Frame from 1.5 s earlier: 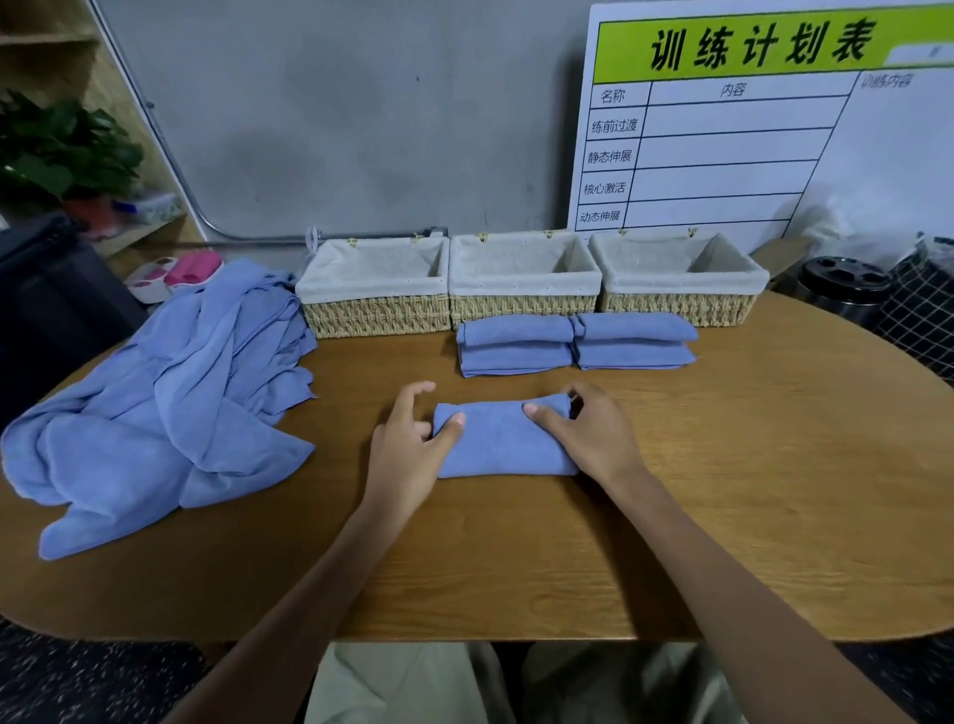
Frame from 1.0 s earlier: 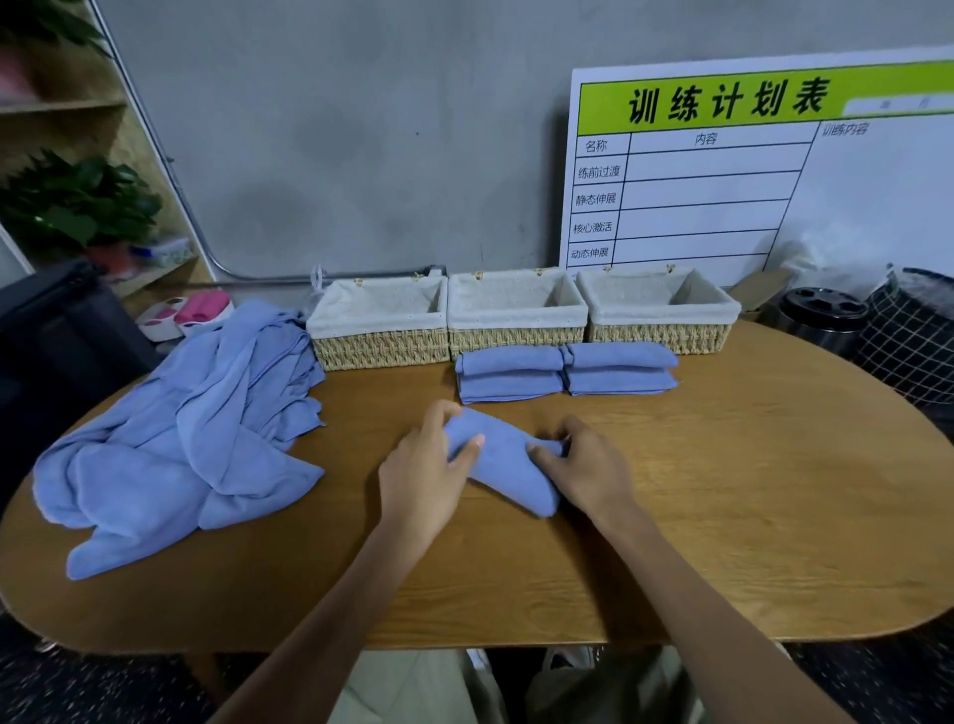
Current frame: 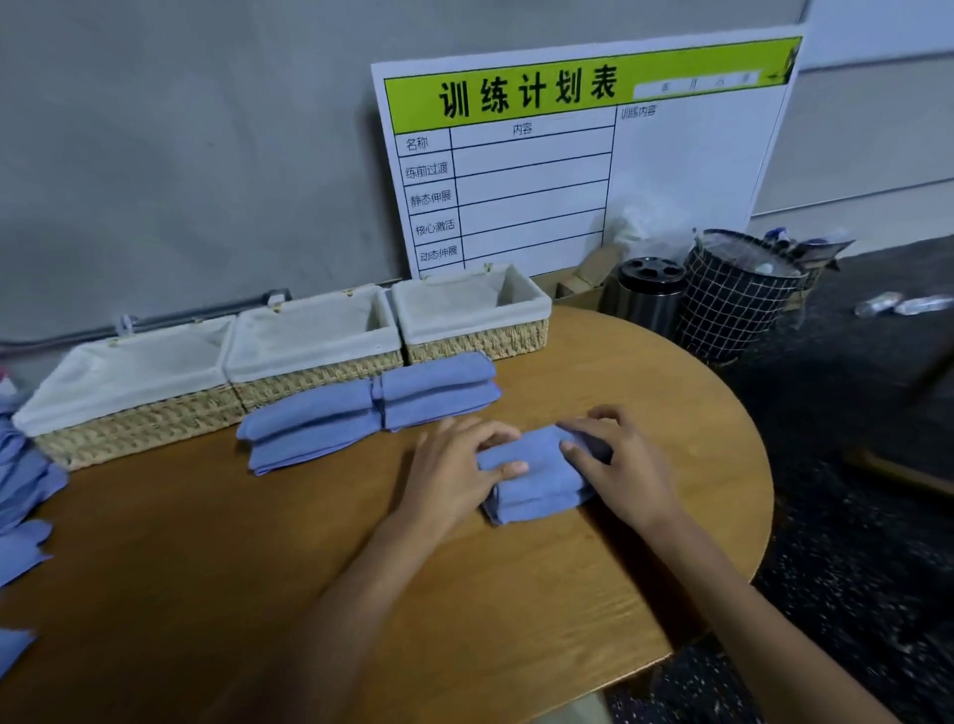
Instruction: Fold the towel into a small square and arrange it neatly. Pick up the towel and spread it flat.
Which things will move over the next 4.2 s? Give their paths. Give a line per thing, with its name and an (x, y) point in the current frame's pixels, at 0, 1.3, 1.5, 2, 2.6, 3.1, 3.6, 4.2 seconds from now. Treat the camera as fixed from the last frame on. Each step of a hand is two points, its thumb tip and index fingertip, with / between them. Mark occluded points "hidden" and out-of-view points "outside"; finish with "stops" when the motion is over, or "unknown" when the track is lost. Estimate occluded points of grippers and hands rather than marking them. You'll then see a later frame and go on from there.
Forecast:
blue towel: (540, 473) (533, 372) (534, 372) (563, 356) stops
blue towel: outside outside outside outside outside outside (313, 569) (326, 535)
left hand: (527, 463)/(520, 437) (524, 362)/(520, 366) (524, 361)/(521, 363) (307, 366)/(329, 361) outside (0, 539)/(15, 544) (289, 529)/(306, 492) (282, 433)/(288, 430)
right hand: (566, 445)/(561, 426) (549, 346)/(567, 340) (554, 338)/(567, 343) (458, 374)/(454, 376) outside outside (342, 507)/(362, 538) (338, 450)/(367, 469)

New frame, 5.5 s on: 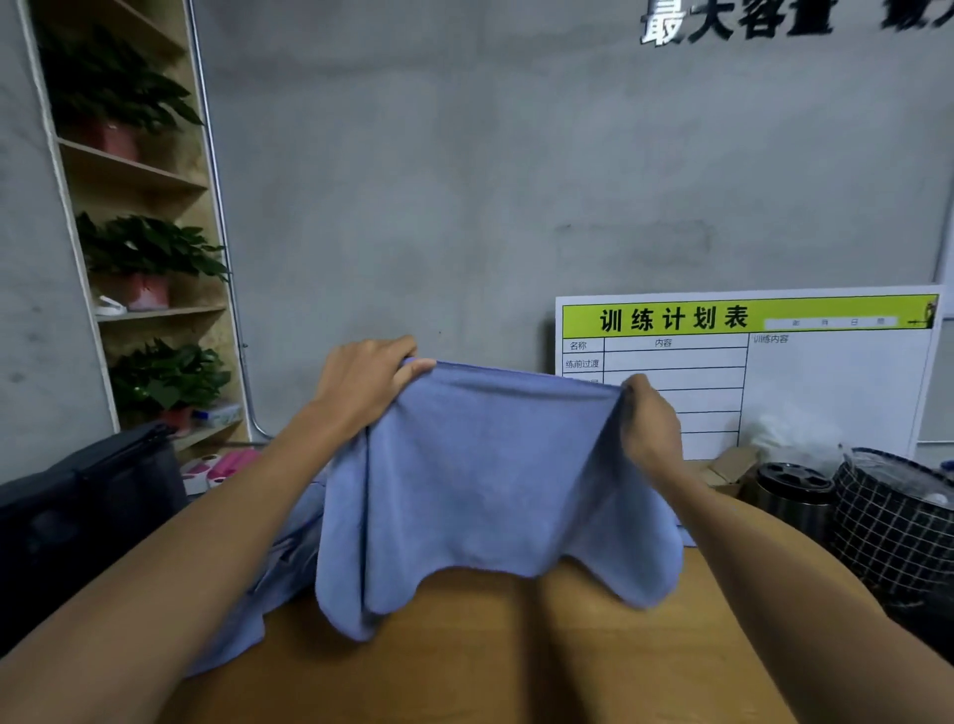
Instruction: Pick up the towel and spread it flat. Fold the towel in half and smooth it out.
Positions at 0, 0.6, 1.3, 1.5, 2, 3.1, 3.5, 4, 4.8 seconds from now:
blue towel: (492, 470) (507, 437) (543, 637) (548, 649) (546, 653) (537, 642) (542, 646) (536, 655) (535, 634)
left hand: (432, 358)/(399, 369) (372, 309)/(325, 328) (456, 544)/(434, 551) (452, 552)/(441, 550) (465, 582)/(453, 557) (396, 617)/(394, 604) (396, 633)/(393, 614) (413, 565)/(418, 567) (419, 561)/(412, 576)
right hand: (638, 405)/(627, 400) (673, 283)/(706, 312) (617, 531)/(639, 549) (617, 548)/(633, 556) (632, 576)/(635, 562) (652, 598)/(649, 594) (674, 625)/(670, 605) (622, 559)/(625, 560) (630, 573)/(637, 580)

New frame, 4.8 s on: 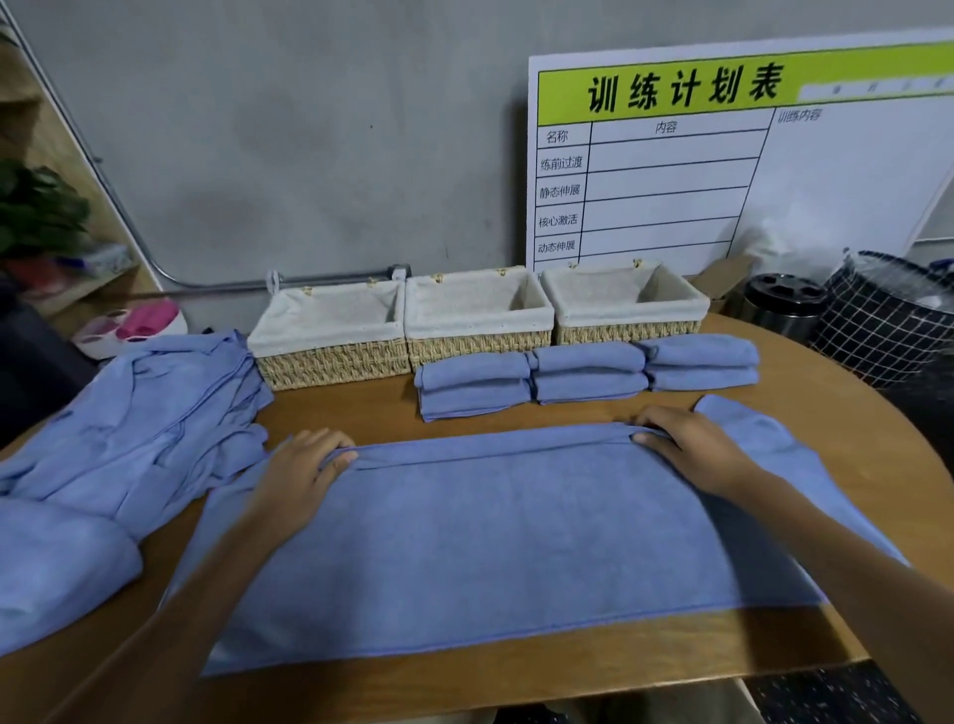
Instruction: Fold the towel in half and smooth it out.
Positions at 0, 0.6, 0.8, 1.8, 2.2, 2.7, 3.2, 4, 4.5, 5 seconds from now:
blue towel: (514, 530) (515, 535) (513, 518) (523, 535) (521, 543) (523, 553) (528, 552) (507, 548) (503, 548) (505, 540)
left hand: (353, 447)/(349, 461) (347, 524)/(334, 526) (345, 495)/(340, 499) (319, 596)/(335, 573) (320, 612)/(337, 592) (304, 595)/(320, 579) (298, 641)/(314, 619) (331, 600)/(331, 510) (314, 568)/(304, 504) (327, 552)/(305, 509)
right hand: (633, 433)/(639, 439) (663, 483)/(667, 471) (658, 458)/(661, 451) (720, 550)/(721, 547) (728, 573)/(733, 561) (755, 557)/(744, 550) (741, 559)/(749, 562) (603, 533)/(603, 478) (623, 549)/(612, 472) (679, 529)/(689, 471)

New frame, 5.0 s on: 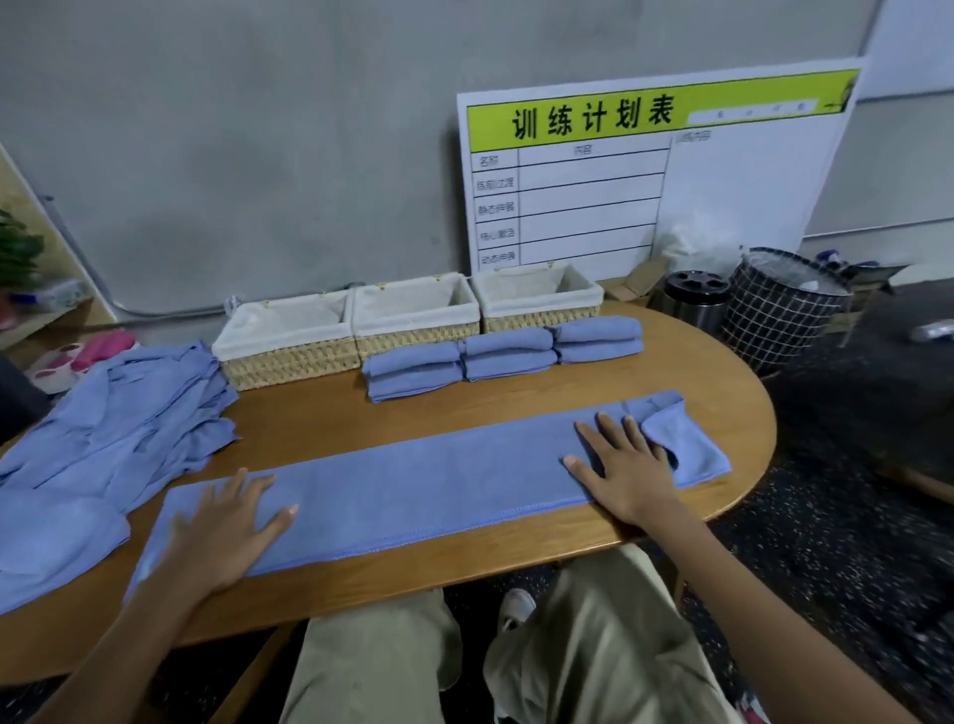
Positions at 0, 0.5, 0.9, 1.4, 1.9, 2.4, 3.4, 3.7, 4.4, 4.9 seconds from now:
blue towel: (440, 484) (451, 481) (448, 480) (448, 479) (462, 483) (536, 484) (463, 466) (318, 484) (295, 515) (346, 484)
left hand: (293, 507)/(273, 480) (313, 490)/(281, 460) (309, 505)/(287, 462) (311, 501)/(287, 460) (489, 436)/(489, 412) (663, 411)/(665, 398) (491, 349)/(516, 311) (263, 308)/(313, 316) (238, 438)/(257, 417) (349, 471)/(336, 431)
right hand: (567, 455)/(582, 418) (625, 447)/(643, 419) (606, 435)/(621, 407) (632, 436)/(644, 406) (659, 427)/(663, 415) (672, 435)/(699, 413) (516, 363)/(531, 382) (293, 391)/(301, 406) (290, 429)/(283, 453) (385, 458)/(393, 422)

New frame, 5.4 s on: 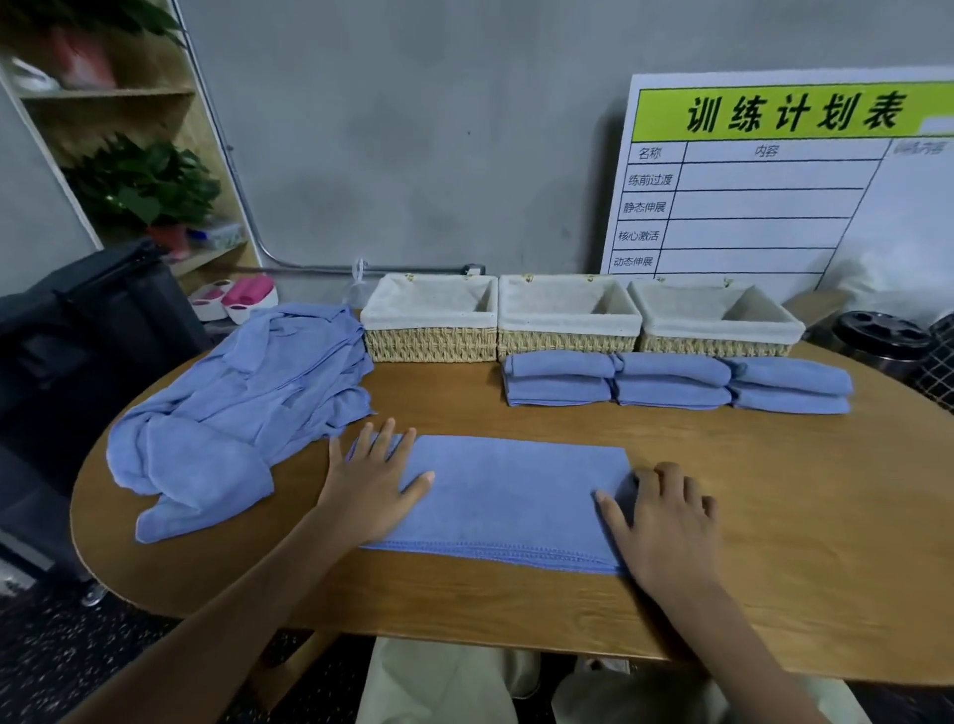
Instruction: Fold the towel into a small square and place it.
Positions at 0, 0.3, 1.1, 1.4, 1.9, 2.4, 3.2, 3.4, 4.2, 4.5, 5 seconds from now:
blue towel: (499, 500) (526, 500) (715, 508) (668, 492) (612, 490) (602, 504) (593, 496) (569, 474) (551, 460) (550, 462) (547, 473)
left hand: (438, 472)/(412, 426) (586, 451)/(597, 413) (768, 423)/(780, 406) (641, 334)/(682, 355) (540, 393)/(564, 421) (622, 485)/(624, 432) (561, 450)/(543, 428) (563, 416)/(529, 381) (509, 461)/(512, 395) (491, 466)/(498, 413) (484, 473)/(497, 431)
right hand: (604, 494)/(642, 494) (643, 482)/(661, 495) (856, 490)/(893, 455) (732, 461)/(740, 423) (544, 530)/(559, 517) (653, 501)/(644, 454) (622, 472)/(639, 457) (592, 440)/(592, 421) (583, 460)/(585, 388) (595, 462)/(592, 398) (612, 462)/(594, 437)

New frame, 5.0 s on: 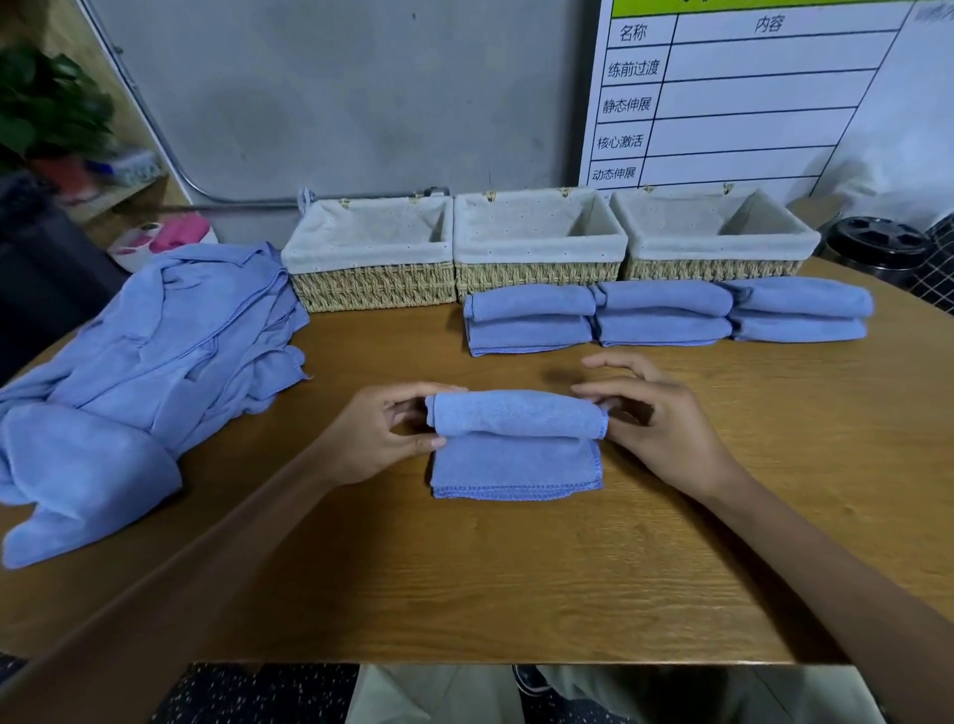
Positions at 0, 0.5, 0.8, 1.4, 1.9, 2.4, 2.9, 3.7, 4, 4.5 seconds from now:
blue towel: (516, 443) (521, 449) (521, 448) (523, 454) (507, 454) (384, 372) (409, 328) (415, 323) (409, 318) (409, 318)
left hand: (442, 443)/(455, 391) (456, 464)/(469, 398) (452, 462)/(467, 410) (439, 442)/(468, 424) (468, 444)/(452, 431) (400, 382)/(409, 354) (408, 334)/(422, 308) (413, 332)/(426, 298) (249, 289)/(256, 296) (194, 246)/(199, 253)
right hand: (594, 420)/(572, 392) (586, 451)/(568, 404) (581, 439)/(567, 396) (596, 407)/(570, 435) (538, 451)/(556, 441) (416, 355)/(427, 352) (465, 331)/(456, 332) (456, 348)/(449, 353) (364, 336)/(368, 351) (217, 264)/(222, 247)

